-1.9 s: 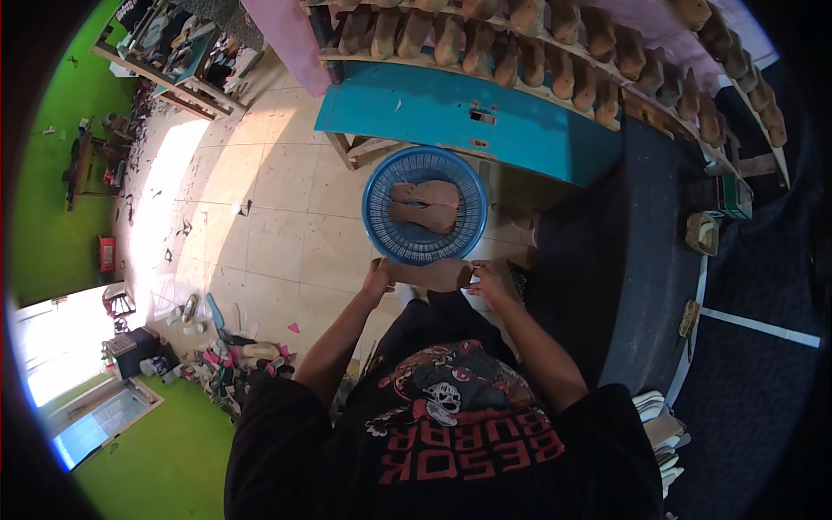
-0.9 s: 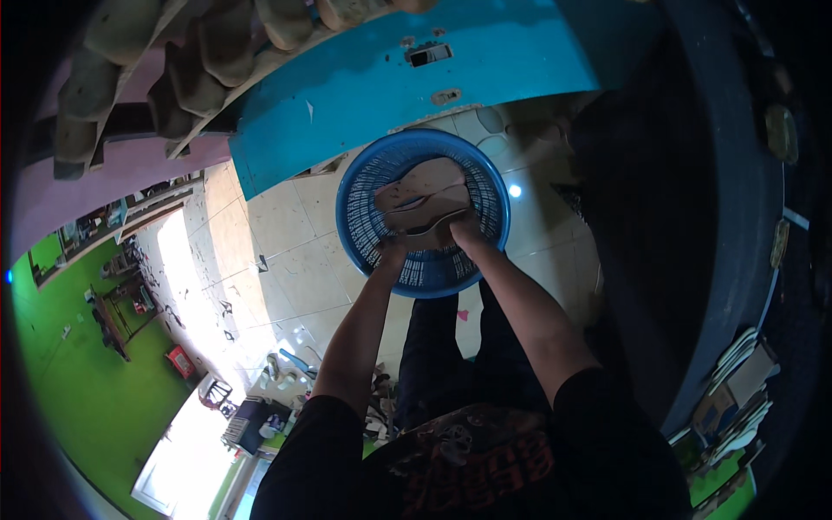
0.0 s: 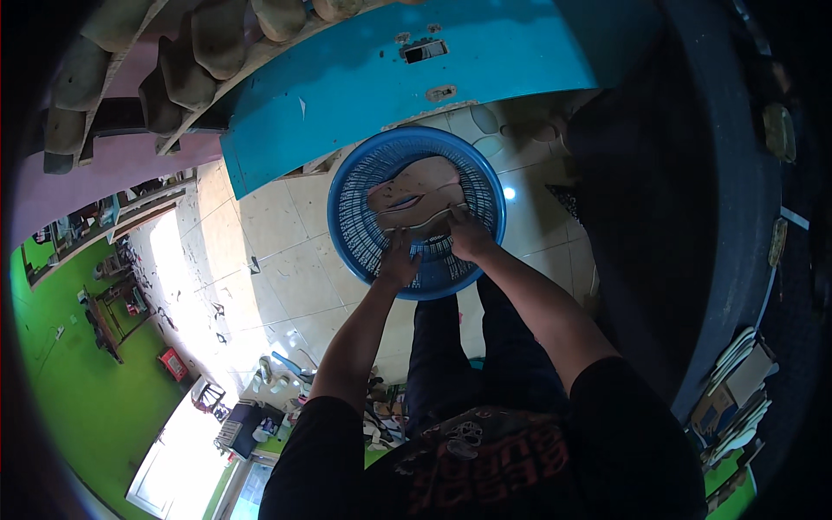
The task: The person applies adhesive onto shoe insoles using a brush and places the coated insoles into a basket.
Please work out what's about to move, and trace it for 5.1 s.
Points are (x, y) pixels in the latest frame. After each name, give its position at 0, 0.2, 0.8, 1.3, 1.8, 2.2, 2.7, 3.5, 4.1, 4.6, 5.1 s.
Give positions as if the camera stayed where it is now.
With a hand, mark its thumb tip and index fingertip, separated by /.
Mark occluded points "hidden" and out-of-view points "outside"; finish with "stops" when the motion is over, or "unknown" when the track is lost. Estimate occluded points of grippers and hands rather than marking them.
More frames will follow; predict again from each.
tan and white insole: (723, 359) (723, 359) (723, 359) (723, 359) (723, 359) (723, 359) (723, 359) (723, 359) (727, 355) (732, 363) (737, 344)
left hand: (420, 254)/(406, 225) (424, 253)/(408, 224) (389, 260)/(388, 243) (391, 256)/(392, 249) (442, 225)/(440, 231) (610, 315)/(593, 315) (723, 328)/(713, 331) (729, 350)/(722, 343) (732, 357)/(727, 341) (735, 346)/(730, 333) (744, 350)/(742, 341)
right hand: (458, 238)/(449, 213) (457, 239)/(447, 209) (524, 262)/(517, 248) (514, 316)/(523, 303) (528, 332)/(531, 323) (622, 334)/(614, 315) (698, 360)/(697, 346) (686, 394)/(687, 392) (705, 367)/(712, 369) (712, 388)/(721, 383) (718, 368)/(723, 355)

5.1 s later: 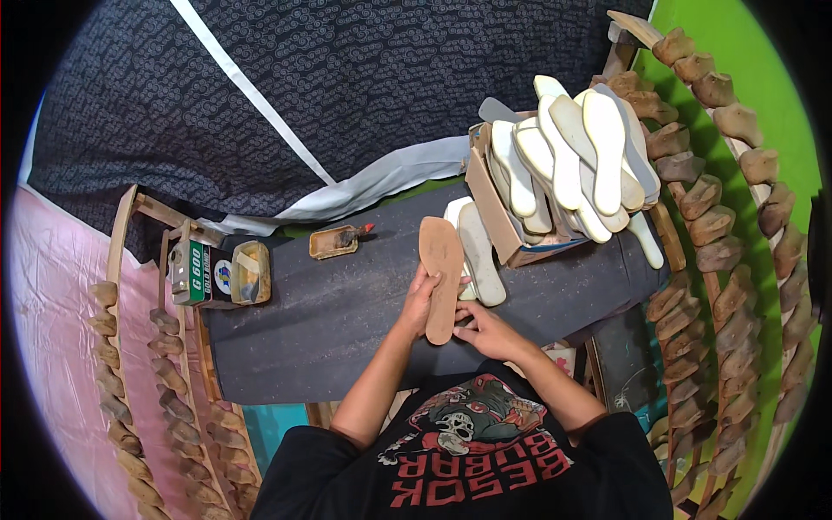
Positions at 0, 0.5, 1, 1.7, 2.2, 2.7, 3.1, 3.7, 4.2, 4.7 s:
tan and white insole: (442, 278) (434, 281) (413, 310) (329, 327) (329, 319) (335, 309) (340, 306) (335, 304) stops
red-handled glue brush: (356, 233) (356, 233) (356, 233) (360, 228) (346, 217) (322, 241) (298, 251) (289, 268) stops
left hand: (441, 272)/(445, 255) (442, 289)/(436, 263) (388, 304)/(425, 296) (323, 327)/(352, 312) (323, 311)/(354, 303) (326, 298)/(357, 291) (330, 291)/(365, 289) (329, 291)/(358, 287) stops
right hand: (457, 329)/(454, 304) (464, 283)/(469, 254) (435, 269)/(430, 265) (369, 220)/(371, 222) (366, 212)/(363, 208) (343, 227)/(344, 226) (319, 246)/(323, 240) (314, 264)/(314, 254) stops

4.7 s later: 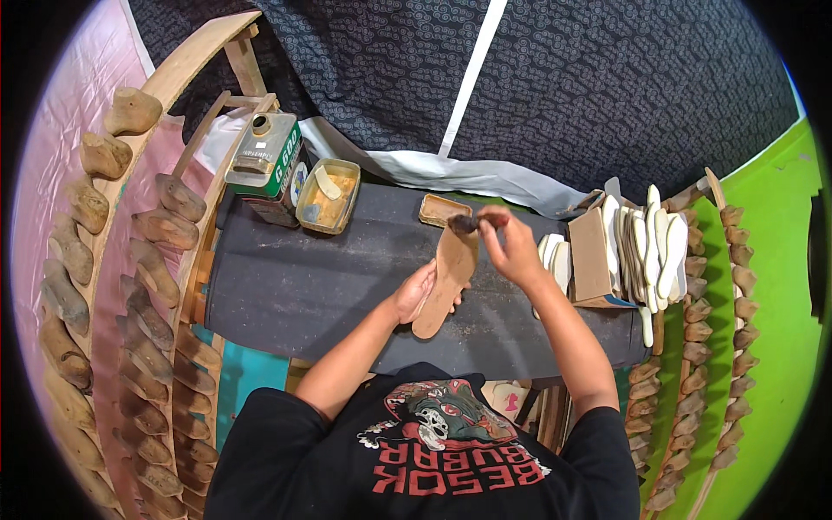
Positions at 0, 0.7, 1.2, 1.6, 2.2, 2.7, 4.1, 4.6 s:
tan and white insole: (447, 279) (429, 288) (414, 287) (416, 286) (420, 279) (429, 289) (447, 283) (447, 291)
red-handled glue brush: (477, 222) (452, 271) (463, 211) (483, 204) (457, 279) (462, 283) (479, 276) (471, 255)
left hand: (435, 259)/(464, 269) (419, 270)/(448, 277) (399, 270)/(431, 275) (400, 270)/(432, 276) (404, 261)/(437, 268) (412, 270)/(442, 280) (432, 264)/(461, 273) (435, 271)/(464, 283)
right hand: (483, 232)/(482, 221) (462, 275)/(458, 261) (469, 210)/(467, 201) (482, 202)/(480, 194) (464, 273)/(462, 261) (464, 289)/(463, 274) (480, 278)/(479, 265) (475, 255)/(475, 244)

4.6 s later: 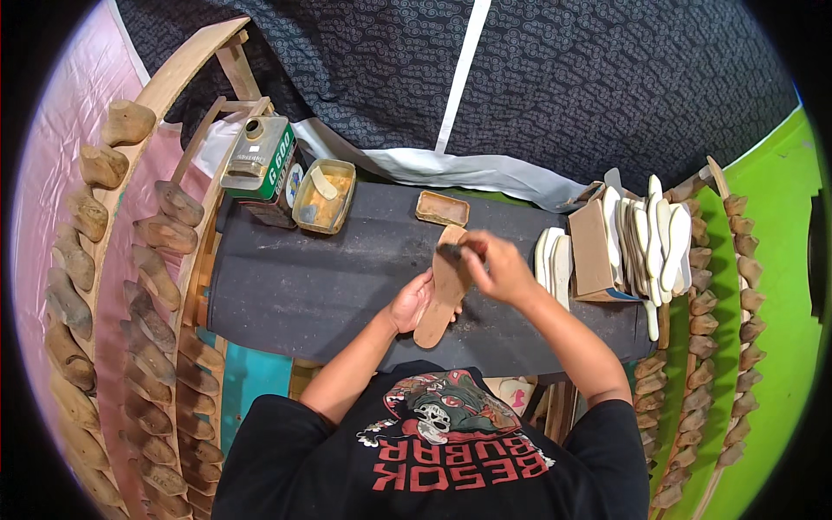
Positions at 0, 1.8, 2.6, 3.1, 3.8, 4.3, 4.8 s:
tan and white insole: (445, 287) (401, 248) (434, 259) (429, 248) (431, 249) (416, 263) (403, 255)
red-handled glue brush: (462, 251) (468, 202) (485, 186) (462, 219) (472, 235) (474, 201) (474, 197)
left hand: (432, 268)/(462, 279) (385, 242)/(415, 231) (417, 248)/(452, 257) (411, 238)/(444, 248) (412, 241)/(445, 245) (400, 254)/(429, 256) (392, 250)/(410, 244)
right hand: (469, 250)/(468, 239) (469, 198)/(472, 198) (490, 178)/(489, 181) (466, 214)/(467, 210) (474, 238)/(474, 230) (478, 196)/(478, 198) (477, 193)/(480, 193)

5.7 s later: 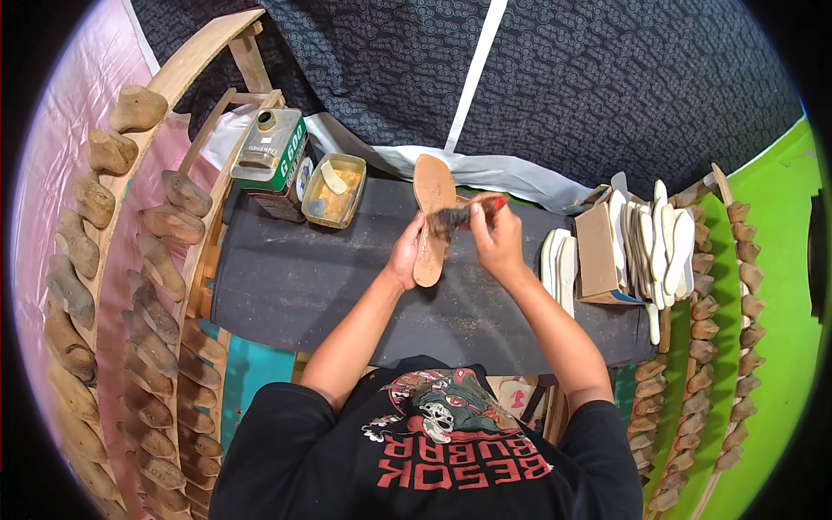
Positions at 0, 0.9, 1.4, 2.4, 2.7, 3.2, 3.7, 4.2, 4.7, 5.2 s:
tan and white insole: (433, 218) (433, 222) (425, 222) (427, 217) (435, 212) (428, 214) (423, 214) (427, 211) (430, 226) (424, 241)
red-handled glue brush: (468, 212) (465, 235) (452, 245) (455, 275) (456, 248) (450, 269) (442, 285) (452, 293) (456, 298) (452, 300)
left hand: (419, 213)/(444, 213) (416, 213)/(444, 217) (408, 214)/(436, 217) (408, 208)/(438, 210) (417, 206)/(449, 208) (409, 203)/(440, 204) (406, 205)/(436, 205) (405, 201)/(436, 200) (411, 221)/(441, 220) (405, 234)/(435, 231)
right hand: (471, 210)/(470, 208) (467, 234)/(469, 229) (452, 248)/(454, 239) (455, 274)/(456, 261) (460, 247)/(460, 238) (450, 268)/(454, 255) (444, 285)/(447, 274) (453, 289)/(455, 278) (457, 291)/(460, 284) (455, 296)/(458, 288)

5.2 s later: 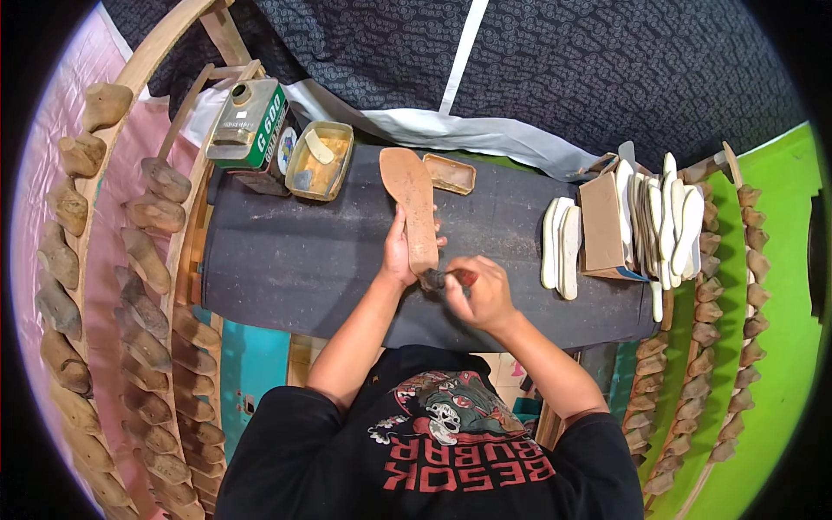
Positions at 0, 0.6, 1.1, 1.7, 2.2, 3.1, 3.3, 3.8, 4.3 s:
tan and white insole: (417, 211) (407, 209) (388, 254) (397, 258) (491, 293) (446, 398) (403, 434) (399, 462) (374, 455)
red-handled glue brush: (449, 277) (469, 234) (482, 175) (491, 183) (477, 178) stops
left hand: (397, 205)/(430, 200) (384, 206)/(413, 198) (370, 255)/(393, 238) (374, 264)/(406, 253) (476, 283)/(496, 296) (358, 416)/(404, 416) (343, 456)/(378, 451) (372, 483)/(384, 476) (364, 477)/(373, 468)
right hand: (451, 274)/(454, 265) (470, 245)/(475, 233) (497, 171)/(492, 173) (503, 179)/(512, 176) (541, 226)/(503, 233) (443, 309)/(432, 325) (400, 387)/(401, 404) (381, 444)/(396, 446) (348, 437)/(361, 428)

